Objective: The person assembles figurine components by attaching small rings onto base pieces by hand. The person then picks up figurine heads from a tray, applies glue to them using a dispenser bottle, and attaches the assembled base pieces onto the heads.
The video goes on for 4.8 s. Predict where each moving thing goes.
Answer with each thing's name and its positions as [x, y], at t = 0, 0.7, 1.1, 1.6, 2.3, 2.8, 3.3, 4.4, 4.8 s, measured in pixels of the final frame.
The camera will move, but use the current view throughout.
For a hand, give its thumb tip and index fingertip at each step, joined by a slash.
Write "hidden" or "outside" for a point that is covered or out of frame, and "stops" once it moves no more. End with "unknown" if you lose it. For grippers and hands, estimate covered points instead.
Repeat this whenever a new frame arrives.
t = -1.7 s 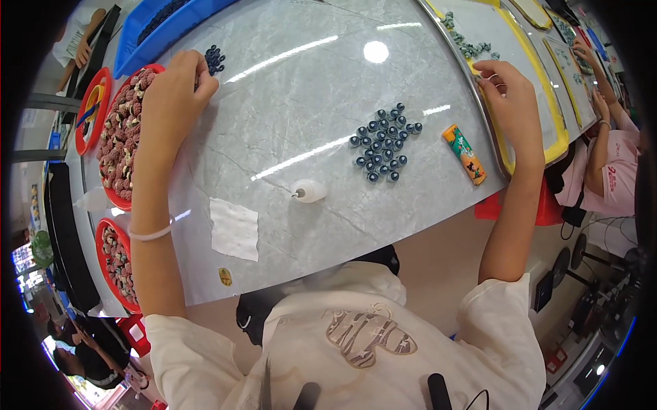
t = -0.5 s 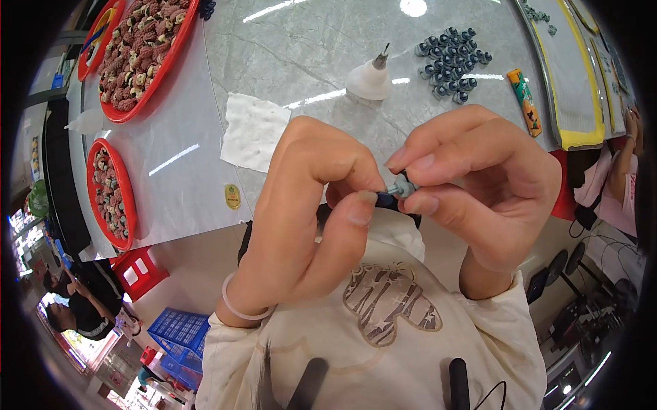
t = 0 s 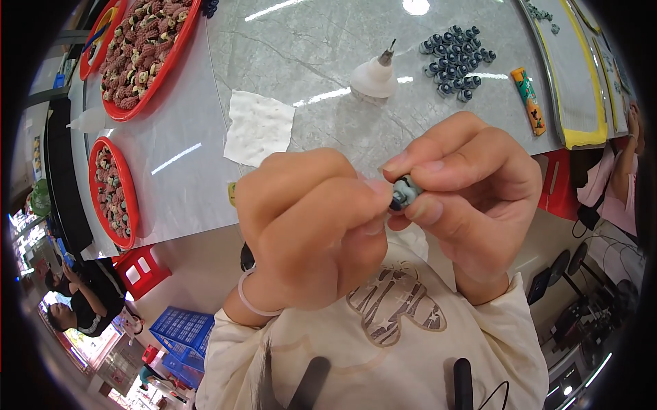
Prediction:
grey-green figurine base: [407, 192] [519, 87] [480, 79] stops
dark blue ring: hidden hidden hidden hidden hidden hidden [302, 44] [394, 203] [410, 184]
grey-green figurine base: hidden hidden hidden [556, 29] [566, 66] [572, 102] [588, 154] [403, 189] [423, 180]
left hand: [388, 184]/[391, 177] [222, 175]/[203, 159] [310, 184]/[330, 156] [276, 168]/[296, 139] outside outside [281, 43]/[287, 16] [380, 217]/[363, 189] [400, 215]/[376, 169]
right hand: [412, 210]/[430, 186] [521, 94]/[520, 73] [492, 88]/[489, 68] [566, 42]/[563, 30] [576, 59]/[571, 48] [577, 109]/[578, 92] [586, 160]/[591, 132] [423, 196]/[419, 168] [451, 183]/[443, 145]

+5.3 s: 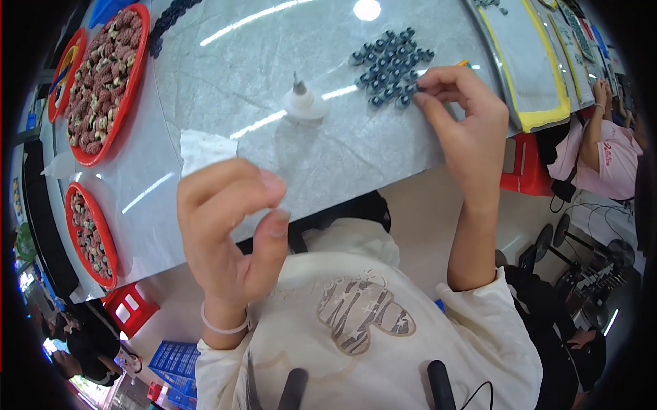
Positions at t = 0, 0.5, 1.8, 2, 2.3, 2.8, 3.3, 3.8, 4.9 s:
dark blue ring: hidden hidden [203, 22] [305, 199] [334, 215] [346, 225] [349, 243] [402, 143] hidden
grey-green figurine base: hidden [501, 14] [489, 125] [433, 185] [367, 201] [362, 220] [365, 235] [411, 139] hidden
left hand: [274, 208]/[266, 187] [192, 174]/[191, 155] [184, 23]/[192, 21] [280, 198]/[274, 158] [320, 220]/[313, 190] [335, 234]/[334, 233] [360, 250]/[340, 238] [337, 233]/[297, 199] [98, 155]/[95, 139]
right hand: [430, 99]/[432, 84] [512, 19]/[511, 12] [497, 127]/[492, 108] [451, 197]/[446, 151] [369, 230]/[393, 192] [365, 254]/[387, 212] [367, 274]/[385, 229] [421, 152]/[416, 121] [466, 91]/[472, 67]

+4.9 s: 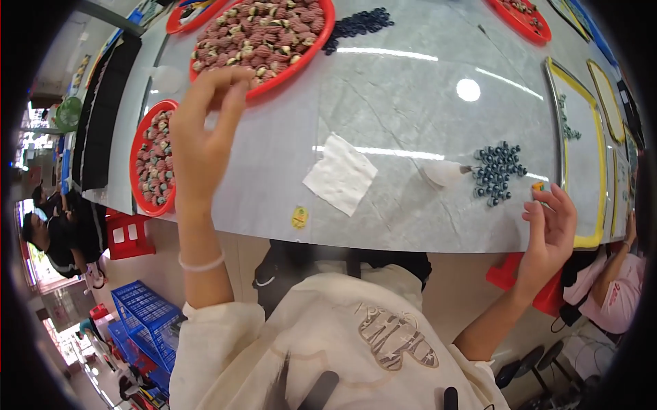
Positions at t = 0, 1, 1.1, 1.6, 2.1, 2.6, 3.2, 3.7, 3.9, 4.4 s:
glue dispenser bottle: [443, 173] [474, 193] [473, 206] [486, 241] [473, 262] [479, 272] [433, 170] stops
figurine head with pink hat: hidden [308, 138] [348, 209] [382, 233] [385, 241] [385, 242] [386, 237] [390, 234] [388, 239] [378, 251]
figurine base with blue ring: hidden hidden hidden hidden hidden hidden hidden [508, 191] [532, 209] [409, 261]
left hand: [253, 95]/[259, 80] [298, 138]/[301, 112] [338, 213]/[346, 187] [378, 240]/[384, 210] [388, 253]/[388, 217] [387, 254]/[390, 220] [380, 247]/[386, 222] [391, 246]/[389, 217] [383, 245]/[383, 216] [371, 264]/[378, 226]
right hand: [538, 203]/[548, 187] [476, 200]/[471, 169] [475, 216]/[474, 181] [523, 289]/[504, 213] [509, 337]/[506, 234] [523, 333]/[535, 237] [445, 185]/[463, 160] [509, 200]/[522, 187] [533, 215]/[542, 198] [410, 279]/[426, 251]

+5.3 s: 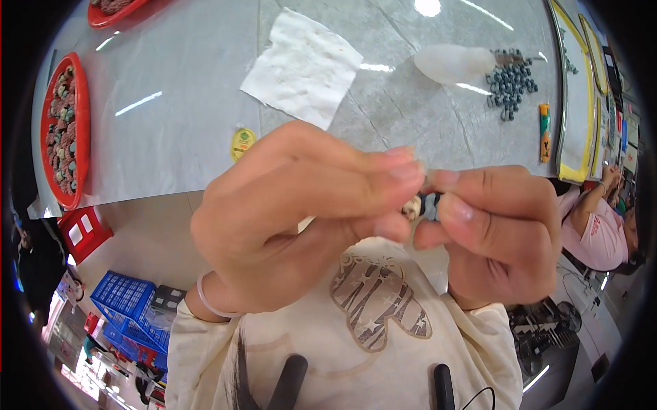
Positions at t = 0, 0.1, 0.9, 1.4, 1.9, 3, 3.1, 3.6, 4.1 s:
glue dispenser bottle: [454, 64] [454, 64] [454, 64] [451, 64] [570, 151] [556, 221] [582, 198] [438, 75] [438, 75]
figurine head with pink hat: [413, 206] [408, 190] hidden hidden hidden hidden hidden hidden hidden
figurine head with pink hat: hidden hidden hidden outside [377, 126] [399, 175] [409, 175] [385, 183] [414, 175]
figurine base with blue ring: hidden hidden hidden hidden hidden [539, 120] [539, 120] [539, 120] [525, 130]
left hand: [407, 251]/[400, 186] [421, 239]/[406, 164] outside outside [388, 168]/[370, 90] [417, 232]/[392, 133] [428, 230]/[400, 134] [385, 211]/[378, 143] [433, 210]/[401, 134]
right hand: [409, 227]/[459, 209] [405, 224]/[452, 203] [517, 170]/[514, 144] [456, 100]/[466, 68] [574, 230]/[557, 120] [570, 286]/[596, 200] [578, 250]/[594, 172] [474, 107]/[505, 84] [508, 139]/[522, 128]

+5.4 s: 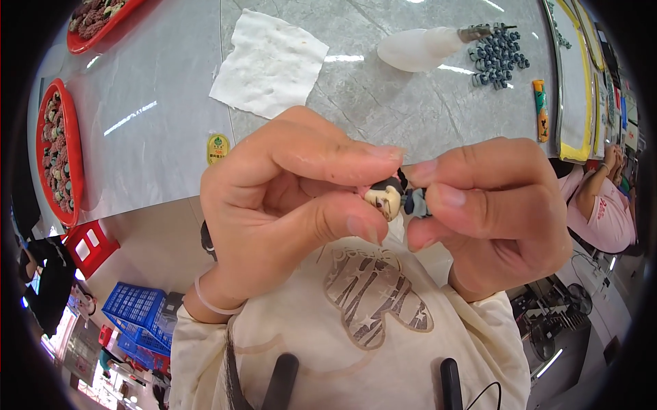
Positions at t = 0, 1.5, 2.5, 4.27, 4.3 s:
glue dispenser bottle: [419, 49] [419, 49] [541, 176] [416, 69] [416, 69]
figurine head with pink hat: hidden hidden [325, 162] [368, 173] [366, 174]
right hand: [397, 216]/[448, 202] [506, 120]/[497, 100] [557, 263]/[547, 134] [497, 93]/[510, 81] [497, 92]/[511, 81]

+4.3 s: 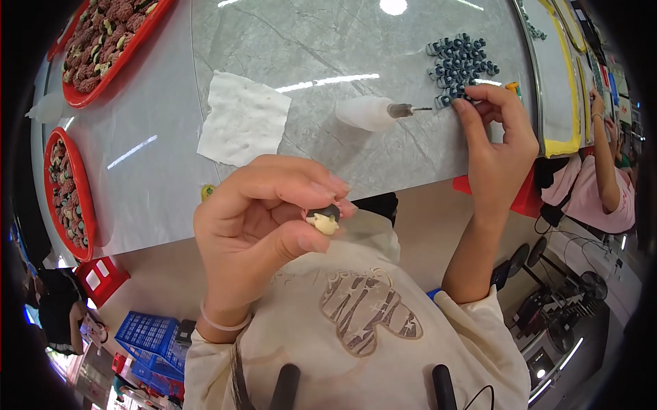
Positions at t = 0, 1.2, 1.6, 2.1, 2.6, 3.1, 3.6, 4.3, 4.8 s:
glue dispenser bottle: [365, 113] [365, 113] [365, 113] [365, 113] [365, 113] [356, 113] [452, 170] [475, 203] [486, 246]
figurine head with pink hat: [323, 218] [351, 239] [329, 229] hidden hidden hidden hidden hidden hidden
figurine base with blue ring: [463, 96] [374, 241] [347, 227] hidden hidden hidden hidden hidden hidden
figurine head with pink hat: hidden hidden hidden hidden hidden [116, 94] [258, 187] [307, 228] [310, 223]
left hand: [322, 244]/[313, 190] [345, 276]/[335, 207] [335, 255]/[319, 204] [53, 186]/[50, 172] [132, 10]/[128, 1] [119, 93]/[117, 73] [253, 194]/[260, 164] [311, 262]/[304, 188] [314, 248]/[306, 181]
right hand: [467, 106]/[479, 92] [385, 245]/[400, 238] [360, 239]/[368, 227] [410, 260]/[406, 183] [406, 200]/[404, 178] [381, 123]/[386, 86] [470, 202]/[480, 107] [525, 241]/[499, 127] [494, 313]/[538, 210]

